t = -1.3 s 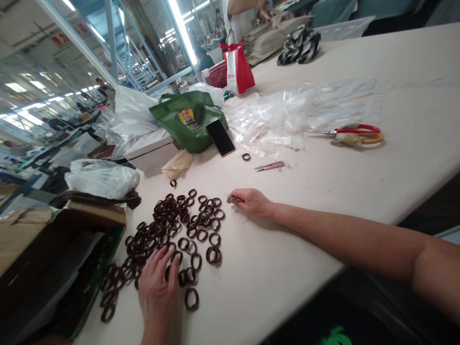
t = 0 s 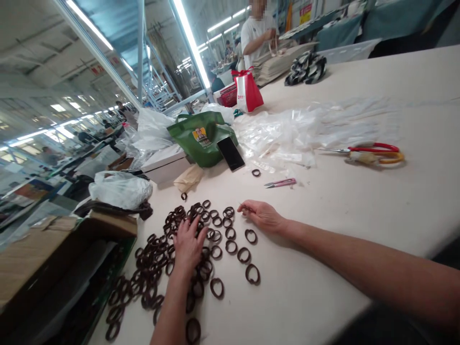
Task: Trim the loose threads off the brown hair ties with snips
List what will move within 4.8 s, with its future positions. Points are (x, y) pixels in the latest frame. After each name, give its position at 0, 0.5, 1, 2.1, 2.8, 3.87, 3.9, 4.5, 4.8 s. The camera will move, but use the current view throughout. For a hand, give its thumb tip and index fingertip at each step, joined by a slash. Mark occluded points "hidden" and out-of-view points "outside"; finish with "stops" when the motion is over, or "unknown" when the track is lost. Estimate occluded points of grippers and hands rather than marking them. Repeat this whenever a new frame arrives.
small metal thread snips: (246, 211) (246, 212) (245, 210) (259, 264) (264, 281) (272, 276) (272, 272) (272, 212) (274, 215)
brown hair tie: hidden hidden (188, 216) (234, 290) hidden (255, 298) (255, 296) (263, 210) (263, 207)
brown hair tie: hidden hidden hidden hidden hidden hidden hidden (215, 275) (215, 263)
left hand: (202, 229)/(197, 218) (176, 249)/(174, 241) (191, 217)/(191, 217) (233, 297)/(183, 269) unknown
right hand: (245, 212)/(239, 213) (244, 212)/(238, 213) (245, 213)/(238, 214) (259, 272)/(269, 282) (262, 293)/(273, 284) (263, 282)/(274, 283) (263, 283)/(271, 283) (264, 215)/(262, 214) (266, 219)/(262, 217)

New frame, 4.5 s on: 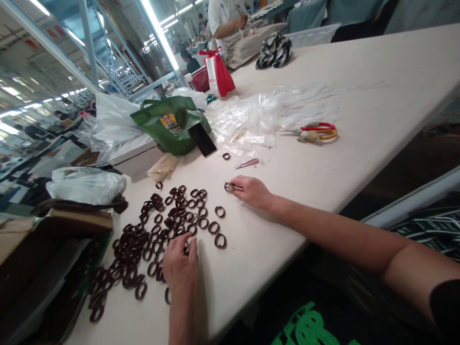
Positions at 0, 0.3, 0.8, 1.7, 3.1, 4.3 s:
small metal thread snips: (236, 188) (236, 190) (223, 227) (229, 241) (226, 254) (227, 259)
brown hair tie: (188, 246) (189, 237) (212, 242) (223, 257) (219, 256) (219, 263)
left hand: (193, 239)/(192, 235) (193, 232)/(194, 232) (213, 254)/(218, 248) (223, 261)/(219, 258) (221, 266)/(217, 258) (221, 271)/(217, 263)
right hand: (229, 191)/(228, 191) (229, 193)/(227, 193) (216, 242)/(215, 236) (222, 248)/(222, 250) (225, 259)/(234, 255) (228, 266)/(234, 274)

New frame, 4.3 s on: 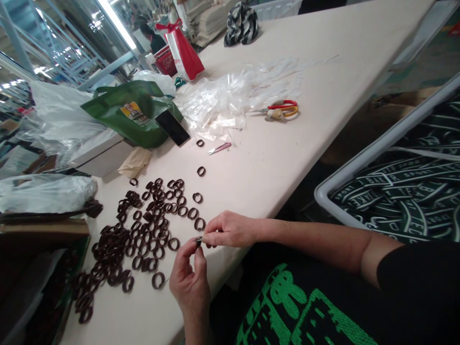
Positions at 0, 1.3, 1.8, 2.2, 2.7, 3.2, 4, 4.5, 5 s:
small metal thread snips: (203, 238) (217, 232) (211, 232) (215, 229) (226, 169) (240, 186) (201, 231) (210, 230) (211, 237)
brown hair tie: (198, 242) (202, 245) (210, 216) (215, 197) (220, 177) (216, 169) stops
brown hair tie: hidden hidden hidden hidden hidden hidden (178, 248) (197, 250) (201, 249)
right hand: (204, 243)/(211, 249) (203, 249)/(208, 242) (214, 240)/(217, 234) (217, 237)/(215, 231) (220, 174)/(218, 171) (234, 189)/(231, 186) (190, 246)/(186, 237) (193, 246)/(195, 239) (206, 247)/(198, 244)

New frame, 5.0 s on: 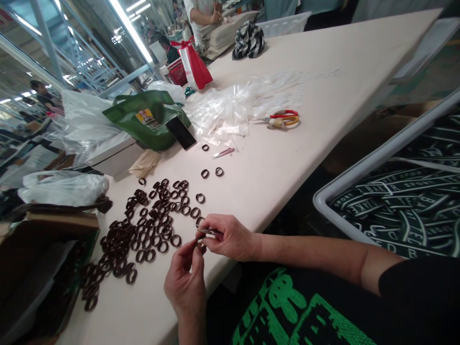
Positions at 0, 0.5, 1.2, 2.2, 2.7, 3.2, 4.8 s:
small metal thread snips: (211, 233) (213, 232) (206, 241) (210, 243) (211, 237) (208, 239) (222, 235)
brown hair tie: (201, 243) (206, 250) (197, 252) (199, 249) (201, 248) (201, 251) (225, 246)
left hand: (198, 247)/(192, 243) (202, 253)/(200, 252) (195, 252)/(192, 248) (201, 255)/(201, 249) (202, 253)/(200, 249) (197, 250)/(195, 247) (216, 245)/(215, 250)
right hand: (206, 241)/(198, 238) (205, 247)/(204, 244) (205, 248)/(215, 252) (207, 250)/(216, 248) (207, 243)/(219, 241) (206, 248)/(218, 240) (219, 249)/(221, 243)

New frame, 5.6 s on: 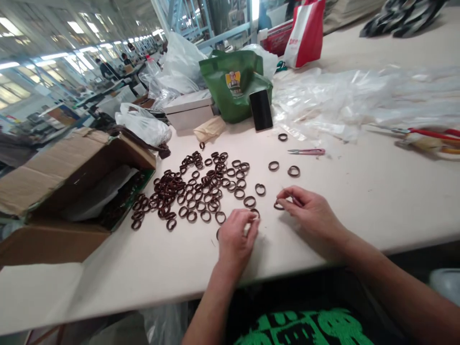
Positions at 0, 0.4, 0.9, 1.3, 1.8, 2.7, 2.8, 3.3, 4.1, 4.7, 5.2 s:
small metal thread snips: (296, 201) (334, 188) (332, 213) (332, 215) (330, 216) (331, 215) (332, 214) (333, 215) (335, 214) (318, 226) (279, 227)
brown hair tie: (279, 205) (314, 207) (372, 209) stops
brown hair tie: hidden hidden hidden hidden hidden hidden hidden (215, 187) (240, 196) (256, 222) (268, 230)
left hand: (251, 221)/(253, 222) (203, 240)/(202, 231) (215, 219)/(208, 202) (235, 197)/(231, 184) (224, 189)/(216, 178) (205, 192)/(200, 183) (208, 190)/(205, 184) (216, 190)/(215, 191) (238, 199)/(232, 203) (261, 224)/(227, 192) (269, 233)/(243, 194)
right hand: (280, 199)/(280, 200) (321, 186)/(318, 180) (325, 213)/(318, 205) (327, 213)/(317, 207) (328, 215)/(317, 209) (330, 214)/(318, 209) (331, 213)/(319, 208) (330, 214)/(320, 208) (332, 213)/(322, 209) (316, 228)/(306, 226) (280, 233)/(285, 232)

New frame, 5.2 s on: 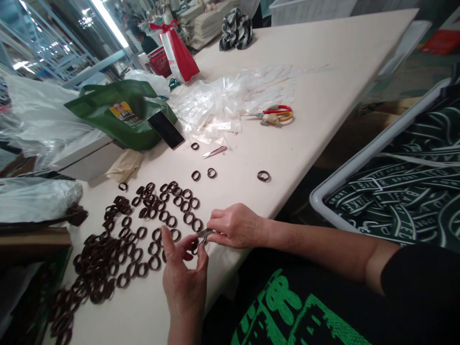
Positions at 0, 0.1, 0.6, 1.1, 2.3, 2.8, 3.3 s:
small metal thread snips: (207, 233) (207, 233) (208, 236) (207, 234) hidden hidden (221, 235)
brown hair tie: (197, 242) (197, 243) (197, 243) (199, 243) hidden hidden (215, 248)
right hand: (207, 239)/(216, 232) (206, 240)/(216, 231) (209, 241)/(217, 236) (208, 240)/(217, 235) (215, 225)/(220, 225) unknown

